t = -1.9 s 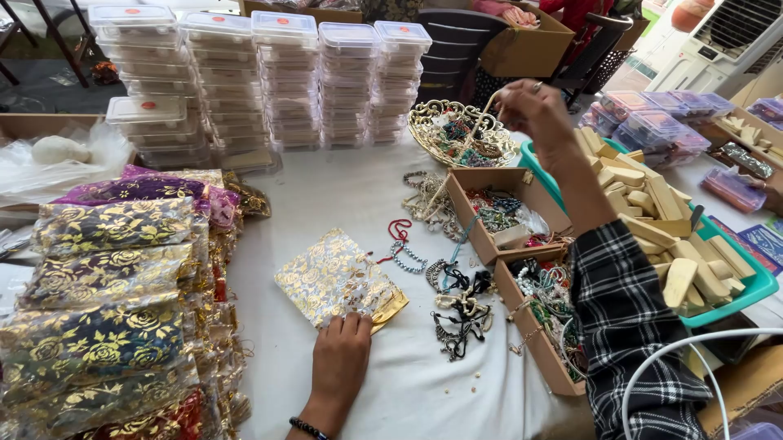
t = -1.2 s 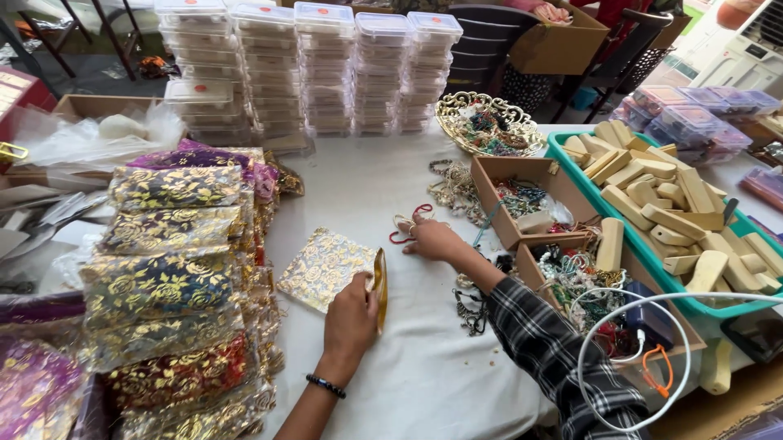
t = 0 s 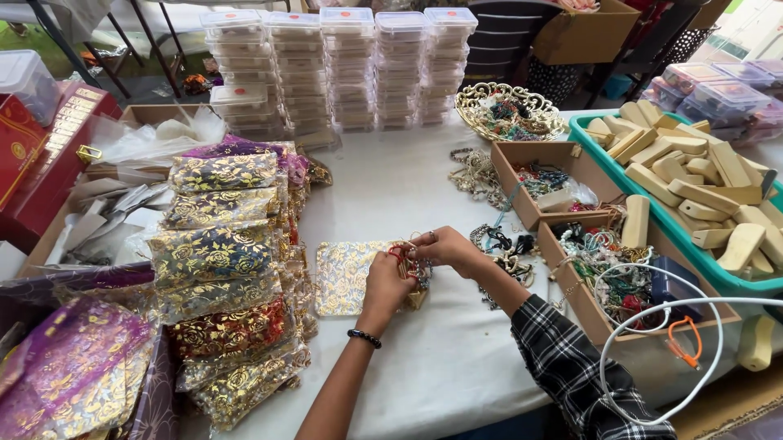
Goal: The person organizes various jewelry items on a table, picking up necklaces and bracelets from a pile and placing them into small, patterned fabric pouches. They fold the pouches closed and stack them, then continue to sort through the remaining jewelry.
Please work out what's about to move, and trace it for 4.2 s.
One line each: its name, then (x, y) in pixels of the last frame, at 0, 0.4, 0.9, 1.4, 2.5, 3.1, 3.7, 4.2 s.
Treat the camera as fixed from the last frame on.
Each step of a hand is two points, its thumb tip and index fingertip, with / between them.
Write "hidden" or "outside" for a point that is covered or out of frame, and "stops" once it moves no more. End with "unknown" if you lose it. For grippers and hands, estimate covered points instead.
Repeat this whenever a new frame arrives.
white pouch with gold floral print: (361, 277) (358, 274) (362, 271) (370, 269) (453, 235) (399, 235) (400, 245) (407, 254)
left hand: (415, 281)/(405, 259) (404, 273)/(406, 247) (406, 267)/(416, 233) (410, 288)/(411, 265) (413, 233)/(416, 222) (384, 264)/(393, 260) (390, 283)/(383, 269) (385, 268)/(378, 256)
right hand: (413, 253)/(409, 249) (415, 266)/(409, 262) (431, 275)/(408, 272) (458, 259)/(436, 236) (460, 181)/(457, 173) (444, 253)/(441, 248) (436, 266)/(434, 257) (438, 253)/(442, 255)

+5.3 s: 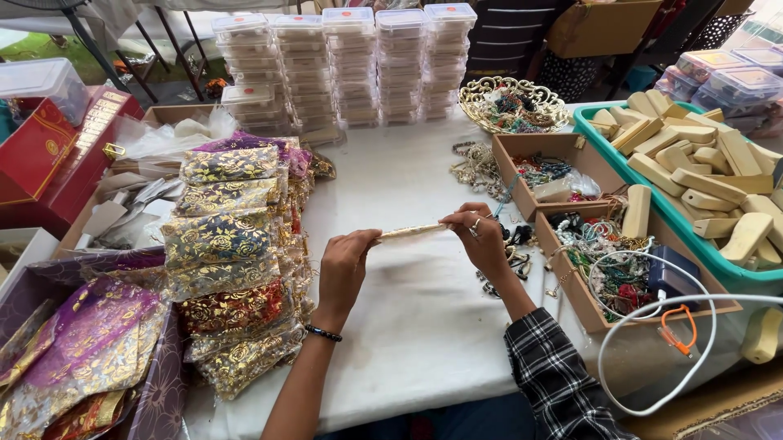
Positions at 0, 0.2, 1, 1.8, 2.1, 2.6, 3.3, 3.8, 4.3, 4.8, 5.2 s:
white pouch with gold floral print: (410, 232) (409, 238) (424, 258) (376, 225) (233, 148) (209, 172) stops
pink pouch with gold floral print: (88, 330) (88, 330) (88, 330) (88, 330) (88, 330) (88, 330) (176, 248) (380, 231) (362, 241) (383, 240) (384, 246)
left hand: (376, 241)/(376, 229) (376, 245)/(375, 238) (410, 272)/(408, 252) (366, 232)/(392, 241) (385, 245)/(395, 244) (389, 223)/(410, 232) (421, 272)/(413, 261) (428, 273)/(418, 249) (416, 294)/(404, 255) (399, 268)/(399, 262) (410, 277)/(414, 277)
right hand: (449, 224)/(443, 219) (441, 229)/(437, 226) (431, 243)/(431, 242) (366, 211)/(390, 207) (250, 136)/(266, 152) (185, 204)/(190, 163) (241, 186)/(244, 198) (379, 185)/(381, 180) (540, 144)/(535, 142) (539, 181)/(525, 174) (558, 119)/(556, 111)

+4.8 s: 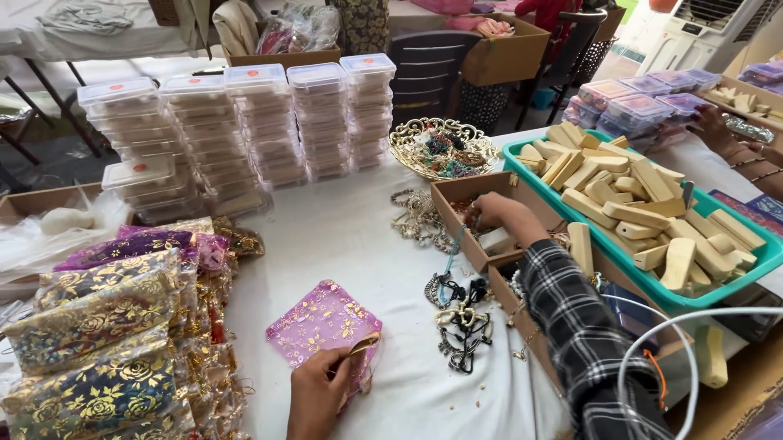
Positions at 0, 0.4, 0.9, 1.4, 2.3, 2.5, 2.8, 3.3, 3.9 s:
pink pouch with gold floral print: (324, 332) (327, 335) (317, 356) (309, 357) (306, 359) (305, 361) (301, 362) (307, 360) (310, 360)
grey-green bead necklace: hidden (485, 188) (504, 142) (396, 233) (363, 372) (364, 381) (365, 377) hidden hidden
necklace with olive-green tassel: hidden hidden hidden (456, 291) (456, 291) (456, 291) (456, 291) (427, 301) (463, 288)
left hand: (348, 357)/(347, 348) (363, 362)/(367, 359) (361, 362)/(361, 356) (349, 359)/(347, 352) (361, 356)/(362, 349) (356, 355)/(357, 348) (355, 352)/(353, 345) stops
right hand: (479, 219)/(464, 213) (489, 165)/(486, 156) (524, 66)/(534, 56) (417, 149)/(419, 135) (368, 343)/(363, 326) (366, 382)/(358, 369) (386, 394)/(367, 394) (434, 294)/(409, 290) (472, 257)/(465, 247)

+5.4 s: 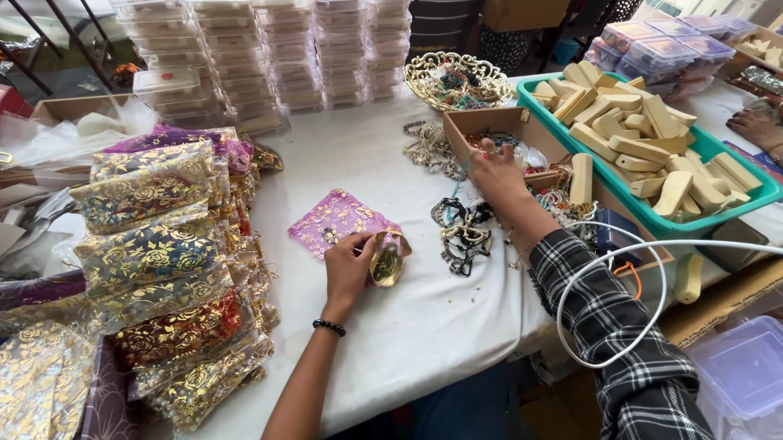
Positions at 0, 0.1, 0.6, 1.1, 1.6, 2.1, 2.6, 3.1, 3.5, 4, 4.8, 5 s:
thin white bead necklace: hidden (491, 150) (470, 140) (407, 181) (383, 183) (394, 144) (404, 160) (393, 206) (385, 247) hidden hidden hidden
left hand: (374, 237)/(373, 234) (375, 237)/(373, 235) (374, 237)/(372, 233) (376, 235)/(374, 232) (378, 235)/(374, 235) (378, 235)/(375, 232) (378, 236)/(375, 233) (377, 235)/(377, 231) (378, 234)/(376, 231) (372, 233)/(370, 230) (396, 267)/(394, 262) (398, 272)/(397, 264)
right hand: (490, 179)/(486, 176) (484, 179)/(482, 173) (482, 122)/(483, 111) (444, 103)/(444, 88) (402, 123)/(402, 109) (408, 65)/(409, 51) (418, 83)/(420, 66) (401, 183)/(398, 173) (391, 236)/(386, 225) (417, 264)/(376, 258) (492, 165)/(490, 165) (478, 155)/(479, 149)

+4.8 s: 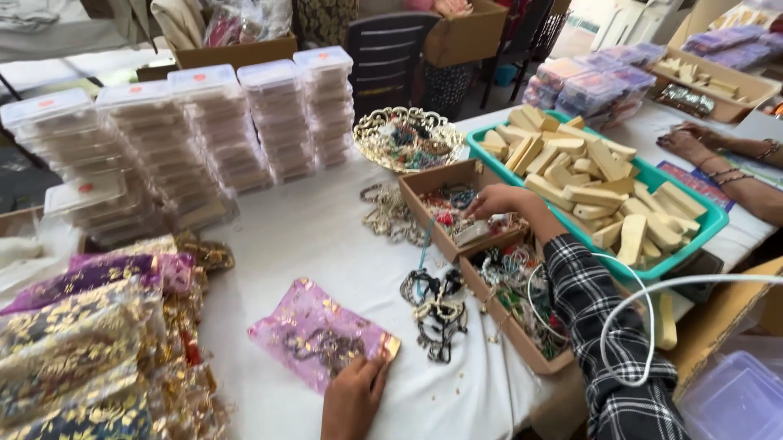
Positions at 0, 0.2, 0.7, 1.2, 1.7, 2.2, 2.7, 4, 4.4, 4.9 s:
pink pouch with gold floral print: (321, 339) (324, 337) (324, 330) (321, 323) (320, 322) (319, 324) (309, 333) (305, 333) (323, 352) (326, 342)
necklace with red tassel: (447, 218) (447, 218) (467, 196) (456, 206) (462, 202) (482, 174) (402, 272) (355, 358) (338, 369) hidden
left hand: (384, 368)/(381, 361) (388, 369)/(385, 359) (388, 363)/(386, 358) (365, 339)/(363, 333) (360, 336)/(360, 329) (358, 336)/(358, 328) (325, 330)/(329, 324) (345, 338)/(343, 327) (355, 421)/(348, 388) (296, 346)/(301, 340)
right hand: (469, 220)/(466, 218) (453, 210)/(452, 203) (471, 174)/(469, 166) (462, 200)/(457, 192) (463, 178)/(463, 173) (493, 116)/(497, 108) (406, 218)/(405, 202) (384, 351)/(371, 341) (431, 330)/(418, 330) (364, 315)/(357, 307)

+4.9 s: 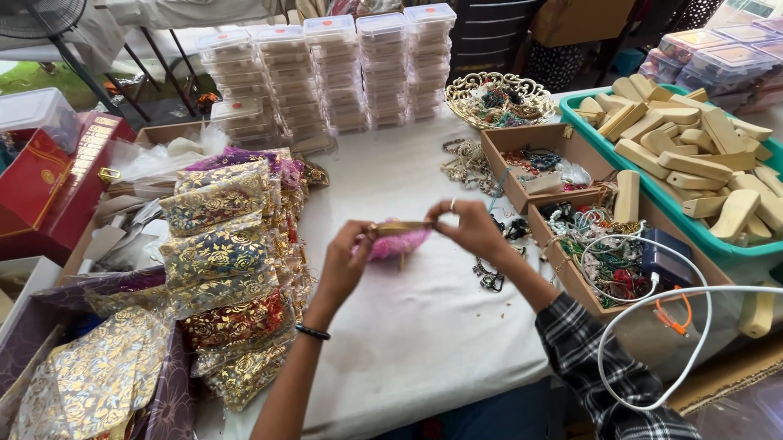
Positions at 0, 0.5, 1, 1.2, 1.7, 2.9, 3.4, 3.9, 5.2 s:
pink pouch with gold floral print: (396, 240) (389, 217) (404, 241) (399, 259) (400, 265) (396, 190) (396, 226) (395, 226) (399, 236)
left hand: (373, 235)/(378, 234) (392, 281)/(389, 233) (395, 267)/(408, 257) (382, 260)/(398, 253) (374, 261)/(398, 252) (372, 191)/(379, 185) (384, 258)/(380, 251) (369, 259)/(381, 251) (378, 257)/(377, 252)
right hand: (431, 226)/(426, 218) (384, 134)/(378, 124) (434, 162)/(438, 185) (444, 222)/(417, 254) (422, 240)/(417, 241) (421, 194)/(414, 189) (427, 239)/(427, 242) (428, 247)/(423, 240) (432, 244)/(429, 240)

